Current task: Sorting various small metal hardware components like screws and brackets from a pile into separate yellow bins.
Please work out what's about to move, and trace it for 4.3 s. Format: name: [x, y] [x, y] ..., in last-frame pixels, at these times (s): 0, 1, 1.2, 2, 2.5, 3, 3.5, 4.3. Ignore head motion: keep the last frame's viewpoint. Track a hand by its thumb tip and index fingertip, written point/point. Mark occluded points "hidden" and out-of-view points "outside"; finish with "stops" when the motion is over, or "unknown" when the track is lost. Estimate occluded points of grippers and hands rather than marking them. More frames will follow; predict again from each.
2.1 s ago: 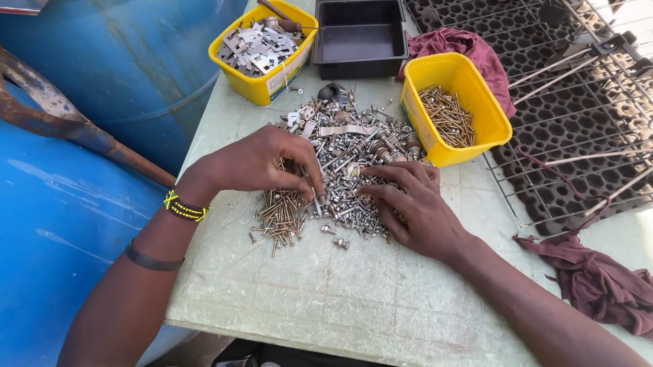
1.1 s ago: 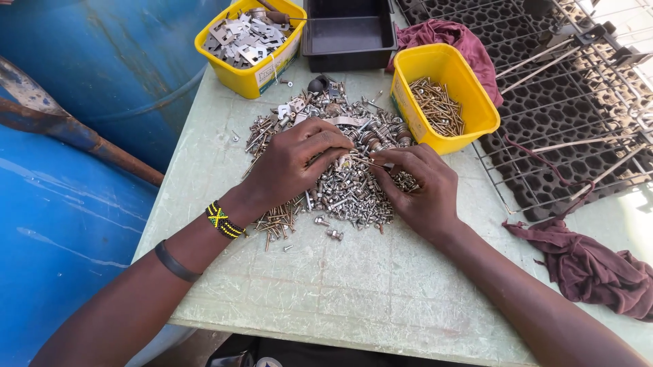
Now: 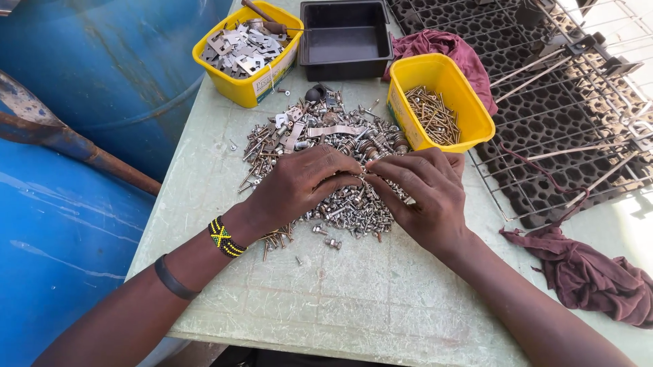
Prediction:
long brass screw: [364, 173] [409, 130] hidden hidden hidden hidden hidden hidden
long brass screw: hidden hidden [368, 168] [448, 112] hidden hidden hidden hidden
left hand: [358, 180]/[365, 171] [339, 156]/[354, 147] [355, 171]/[368, 167] [294, 162]/[289, 145] [284, 171]/[284, 159] [295, 123]/[297, 117] [273, 172]/[279, 157] [342, 170]/[348, 167]
right hand: [374, 174]/[369, 166] [417, 141]/[415, 129] [373, 181]/[369, 168] [449, 120]/[464, 105] [362, 195]/[358, 194] [357, 194]/[351, 191] [353, 199]/[347, 195] [372, 182]/[368, 171]

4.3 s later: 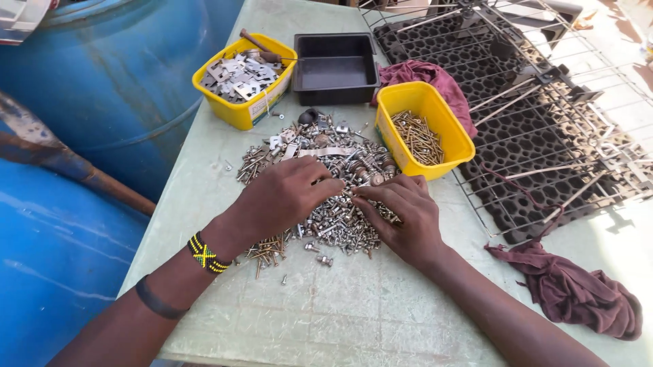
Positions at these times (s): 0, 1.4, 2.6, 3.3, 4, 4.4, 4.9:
flat angled metal plate: [373, 189] [373, 189] [365, 188] hidden hidden hidden [358, 190]
long brass screw: [349, 191] [415, 150] hidden hidden hidden hidden hidden
left hand: [332, 189]/[337, 186] [268, 188]/[277, 180] [342, 192]/[343, 175] [314, 207]/[313, 147] [325, 191]/[325, 153] [331, 180]/[332, 165] [352, 195]/[360, 181]
right hand: [360, 200]/[356, 190] [418, 152]/[422, 152] [375, 191]/[372, 185] [334, 233]/[326, 182] [390, 196]/[379, 184] [389, 182]/[381, 174] [374, 192]/[371, 167]

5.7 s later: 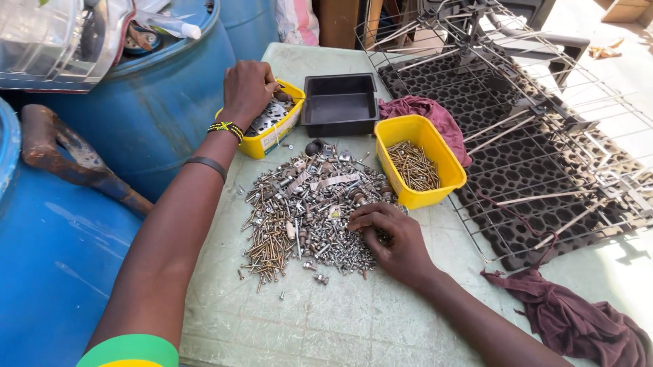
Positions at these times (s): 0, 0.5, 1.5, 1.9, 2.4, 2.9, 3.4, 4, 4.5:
thick threaded metal fitting: [359, 199] [359, 199] [362, 203] [363, 205] [351, 177] [337, 113] [313, 122] stops
white round cap fitting: [335, 213] [335, 213] [335, 213] [335, 213] [335, 213] [335, 213] [335, 213] [328, 210] [322, 207]
left hand: [276, 84]/[272, 87] [349, 181]/[354, 170] [337, 189]/[354, 184] [350, 212]/[365, 193] [347, 185]/[350, 170] [336, 105]/[336, 103] [361, 218]/[369, 194] [344, 191]/[344, 188] [335, 222]/[333, 204]
right hand: [362, 230]/[349, 228] [381, 216]/[368, 202] [363, 225]/[359, 208] [370, 215]/[368, 200] [370, 221]/[374, 182] [370, 219]/[359, 203] [381, 216]/[367, 197] [361, 237]/[361, 217] [384, 212]/[376, 200]

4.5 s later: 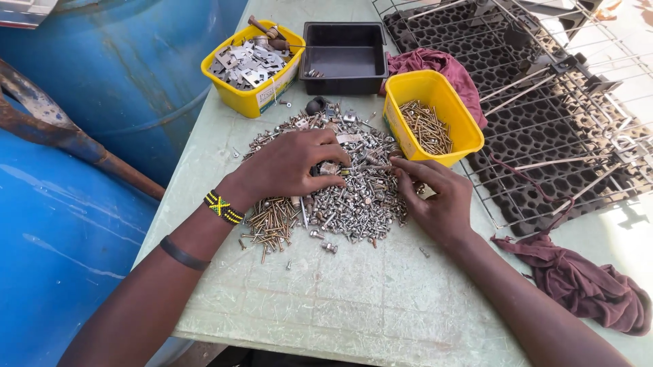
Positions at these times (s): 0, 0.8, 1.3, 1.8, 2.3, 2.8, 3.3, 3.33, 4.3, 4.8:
white round cap fitting: [330, 168] hidden hidden [327, 179] [327, 179] [327, 179] [327, 179] [327, 179] [365, 188] [444, 178]
long thin screw: hidden [379, 165] [372, 162] [414, 156] [431, 135] hidden hidden hidden hidden hidden
long brass screw: hidden hidden hidden hidden hidden [396, 157] [392, 155] [404, 143] hidden hidden
left hand: [344, 185]/[342, 165] [360, 173]/[361, 164] [354, 158]/[357, 154] [310, 126]/[309, 126] [315, 154]/[316, 143] [307, 142]/[300, 146] [340, 151]/[335, 159] [337, 155]/[332, 157] [361, 195]/[359, 188] [324, 157]/[331, 141]
right hand: [396, 174]/[389, 162] [400, 166]/[395, 155] [387, 175]/[387, 164] [420, 150]/[418, 146] [433, 135]/[435, 133] [406, 161]/[399, 159] [410, 172]/[400, 159] [419, 161]/[412, 150] [369, 196]/[359, 176] [450, 197]/[437, 173]

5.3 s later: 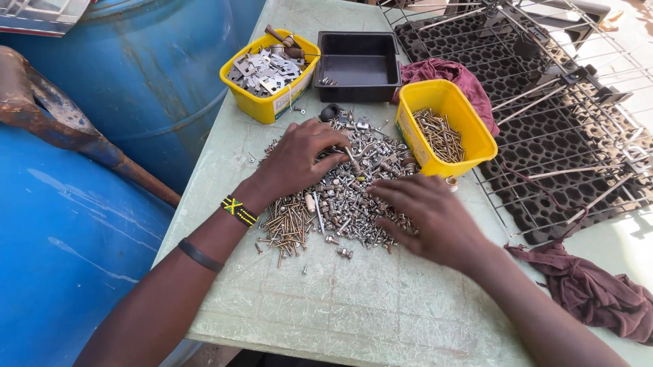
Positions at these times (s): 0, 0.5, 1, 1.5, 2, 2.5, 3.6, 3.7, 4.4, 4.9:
silver bolt: [352, 159] [376, 185] [389, 153] [345, 75] [335, 80] stops
left hand: [346, 155]/[350, 148] [367, 184]/[370, 175] [371, 158]/[379, 146] [327, 59]/[347, 49] [361, 154]/[364, 154] [347, 172]/[346, 167] [343, 165]/[343, 155] [345, 170]/[344, 160] [349, 155]/[353, 149] [382, 198]/[372, 193]
right hand: [374, 222]/[366, 193] [379, 201]/[384, 177] [407, 177]/[409, 154] [389, 207]/[382, 196] [374, 224]/[360, 194] [365, 215]/[354, 192] [351, 233]/[334, 214] [354, 245]/[342, 220] [396, 204]/[378, 204] [391, 196]/[388, 186]

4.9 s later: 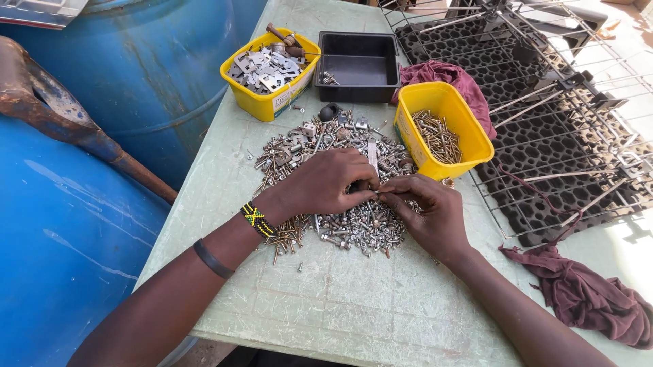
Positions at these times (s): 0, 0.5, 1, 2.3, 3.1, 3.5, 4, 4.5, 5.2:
slim silver screw: hidden hidden hidden [377, 181] [360, 76] [371, 89] stops
short silver bolt: hidden hidden hidden hidden hidden hidden [402, 157] [370, 99] [360, 84]
left hand: [377, 197]/[367, 192] [366, 138]/[368, 128] [346, 90]/[347, 87] [375, 190]/[381, 171] [357, 79]/[357, 68] [389, 180]/[416, 165] [396, 170]/[399, 154] [372, 109]/[372, 105] [375, 207]/[378, 184]
right hand: [385, 195]/[382, 185] [387, 194]/[390, 166] [385, 208]/[373, 200] [386, 190]/[380, 177] [389, 192]/[383, 193] [399, 189]/[389, 198] [412, 172]/[412, 140] [406, 187]/[403, 147] [382, 215]/[376, 188]

